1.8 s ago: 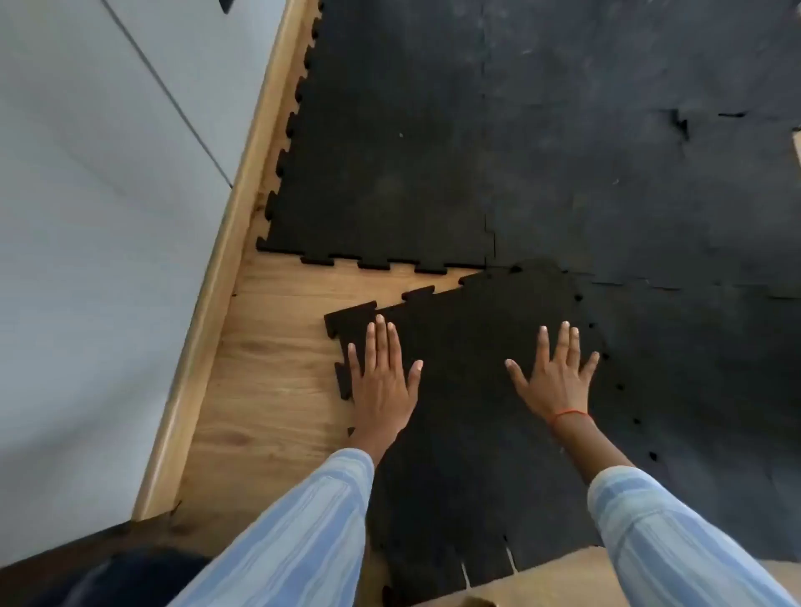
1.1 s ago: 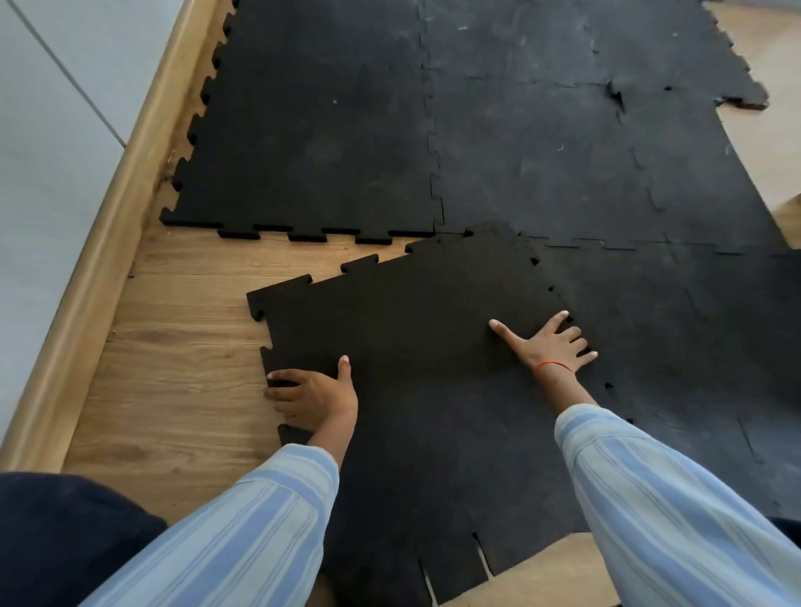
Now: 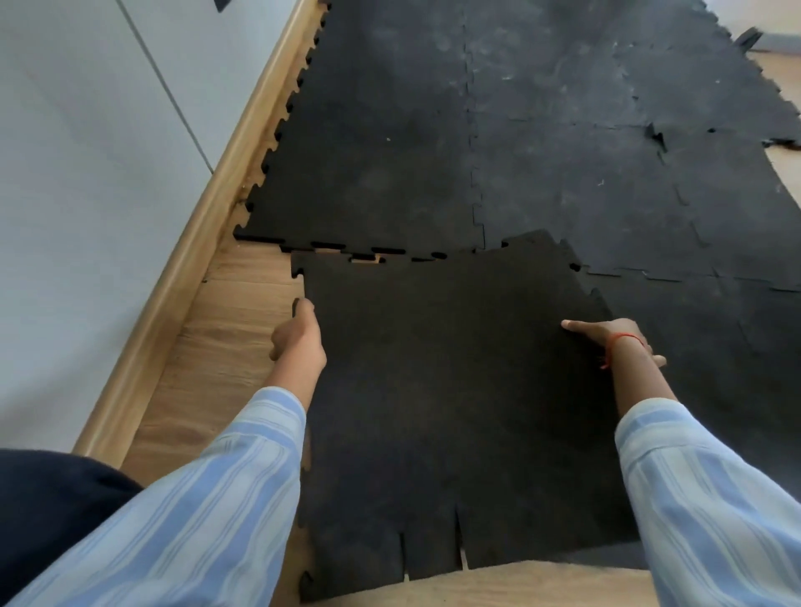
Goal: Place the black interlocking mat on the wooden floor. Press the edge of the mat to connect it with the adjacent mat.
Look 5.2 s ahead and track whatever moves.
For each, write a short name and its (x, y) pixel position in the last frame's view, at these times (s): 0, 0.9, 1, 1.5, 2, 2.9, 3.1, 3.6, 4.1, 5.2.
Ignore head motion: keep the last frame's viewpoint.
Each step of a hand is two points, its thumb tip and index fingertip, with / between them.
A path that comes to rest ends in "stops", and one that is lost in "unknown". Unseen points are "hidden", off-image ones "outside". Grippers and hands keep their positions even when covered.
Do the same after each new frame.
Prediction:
black interlocking mat tile: (451, 392) (353, 362) (350, 364) (337, 363) (344, 361) (363, 350) (355, 346) (340, 347) (336, 346) (333, 346)
left hand: (306, 304)/(300, 327) (303, 349)/(265, 294) (308, 354)/(279, 295) (321, 374)/(299, 307) (336, 375)/(303, 307) (355, 292)/(311, 247) (344, 277)/(308, 229) (323, 283)/(270, 229) (320, 283)/(267, 234) (307, 280)/(270, 228)
right hand: (562, 323)/(603, 344) (445, 356)/(493, 339) (439, 358)/(492, 338) (422, 376)/(483, 353) (401, 329)/(472, 304) (405, 292)/(484, 273) (407, 293)/(484, 274) (400, 303)/(470, 278) (399, 311)/(465, 286) (376, 293)/(410, 245)

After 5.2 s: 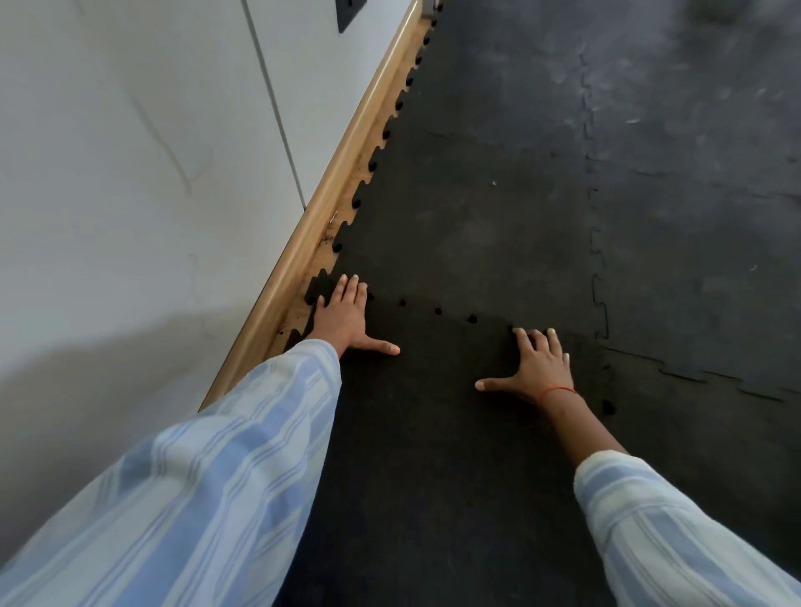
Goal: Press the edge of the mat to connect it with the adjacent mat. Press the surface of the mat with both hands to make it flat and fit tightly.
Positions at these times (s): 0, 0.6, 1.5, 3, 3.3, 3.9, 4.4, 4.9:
left hand: (397, 350)/(359, 279) (399, 353)/(363, 295) (439, 376)/(422, 311) (575, 389)/(591, 361) (606, 455)/(588, 385) (611, 499)/(587, 401) (617, 562)/(593, 433) outside/(610, 484)
right hand: (478, 381)/(520, 324) (474, 390)/(486, 321) (478, 391)/(513, 331) (569, 418)/(600, 393) (623, 500)/(665, 493) (621, 564)/(658, 537) (612, 581)/(656, 551) outside

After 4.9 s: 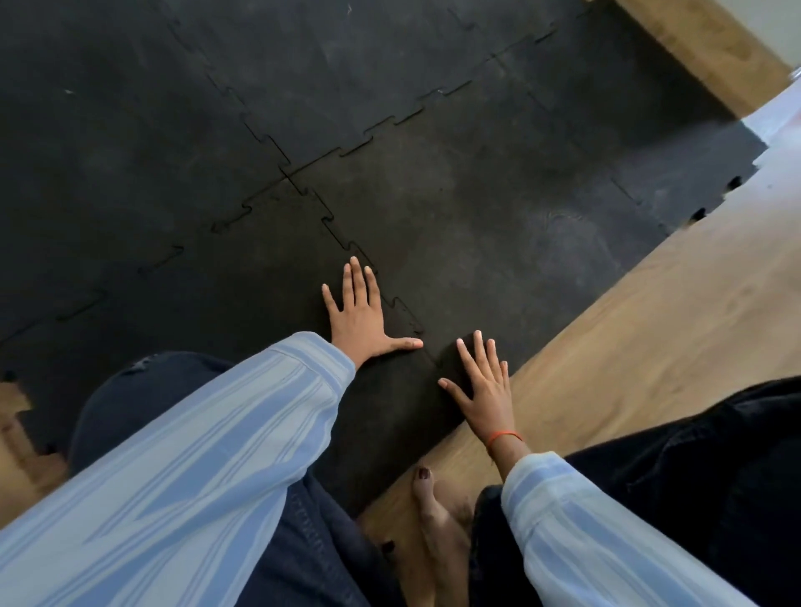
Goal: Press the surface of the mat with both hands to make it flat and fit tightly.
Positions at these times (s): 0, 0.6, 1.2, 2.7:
left hand: (425, 338)/(362, 267) (426, 337)/(401, 286) (366, 275)/(350, 241) (195, 268)/(163, 249)
right hand: (443, 378)/(461, 338) (455, 372)/(475, 344) (387, 340)/(393, 306) (281, 235)/(271, 202)

